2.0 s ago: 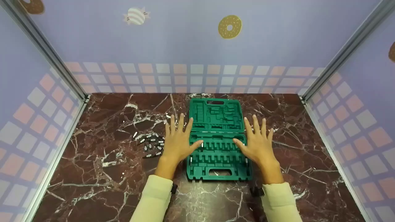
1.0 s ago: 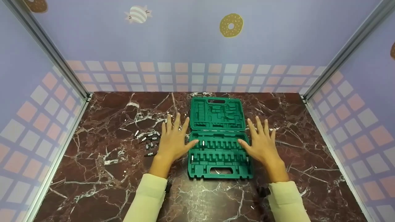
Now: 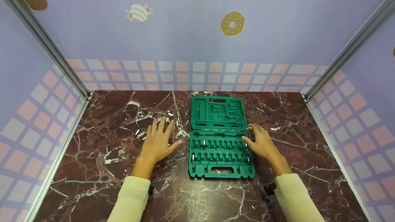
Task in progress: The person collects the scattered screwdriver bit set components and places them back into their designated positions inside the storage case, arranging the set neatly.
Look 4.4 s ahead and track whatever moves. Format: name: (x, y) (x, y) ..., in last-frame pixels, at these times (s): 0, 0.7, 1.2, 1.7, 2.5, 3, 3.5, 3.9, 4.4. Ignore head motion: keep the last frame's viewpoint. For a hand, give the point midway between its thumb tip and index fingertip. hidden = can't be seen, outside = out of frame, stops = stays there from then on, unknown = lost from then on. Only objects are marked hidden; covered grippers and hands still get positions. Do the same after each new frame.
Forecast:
left hand: (175, 128) (163, 128) (154, 129) (143, 132) (131, 131) (134, 126) stops

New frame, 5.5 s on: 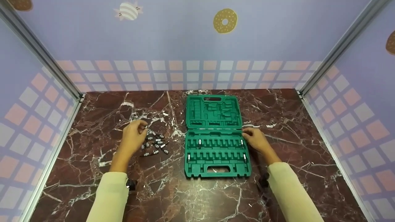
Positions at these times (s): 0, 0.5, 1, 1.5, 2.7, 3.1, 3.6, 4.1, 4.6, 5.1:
silver screwdriver bit socket: (146, 128) (156, 127) (171, 129) (186, 132) (221, 145) (229, 149) (236, 152) (238, 154) stops
left hand: (145, 124) (156, 124) (171, 126) (186, 130) (221, 144) (229, 147) (235, 150) (238, 150) stops

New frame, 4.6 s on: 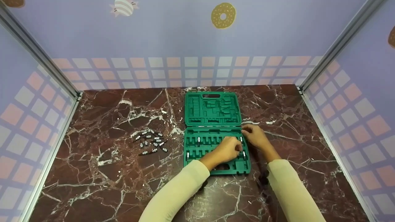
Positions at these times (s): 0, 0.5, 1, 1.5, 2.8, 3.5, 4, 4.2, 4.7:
left hand: (237, 149) (239, 149) (238, 147) (238, 146) (225, 143) (202, 137) (182, 132) (174, 130) (152, 129)

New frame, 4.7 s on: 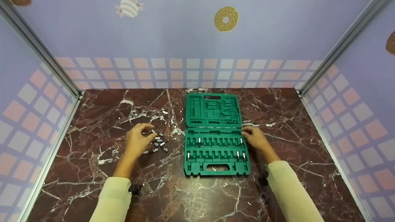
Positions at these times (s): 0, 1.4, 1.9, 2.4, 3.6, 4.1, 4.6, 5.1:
silver screwdriver bit socket: hidden (139, 136) (137, 136) (137, 135) (153, 129) (164, 127) (180, 127) (197, 131)
left hand: (153, 128) (138, 133) (136, 134) (136, 132) (153, 126) (163, 124) (179, 125) (196, 129)

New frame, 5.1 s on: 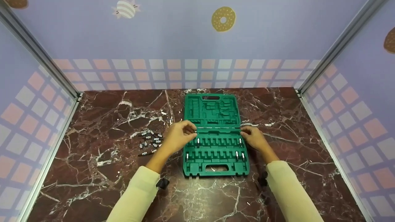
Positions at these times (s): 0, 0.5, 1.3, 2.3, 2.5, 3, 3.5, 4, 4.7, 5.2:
silver screwdriver bit socket: (196, 132) (206, 137) (224, 147) (231, 152) stops
left hand: (195, 130) (206, 135) (223, 144) (230, 149) (230, 150) (230, 148) (230, 148) (230, 147) (229, 147) (220, 144)

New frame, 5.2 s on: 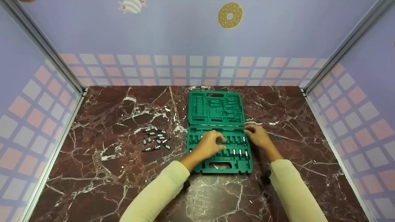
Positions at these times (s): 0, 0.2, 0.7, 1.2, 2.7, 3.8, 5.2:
silver screwdriver bit socket: (147, 130) (147, 130) (147, 130) (147, 130) (147, 130) (147, 129) (164, 126)
left hand: (223, 142) (218, 141) (202, 138) (180, 130) (145, 125) (145, 127) (163, 124)

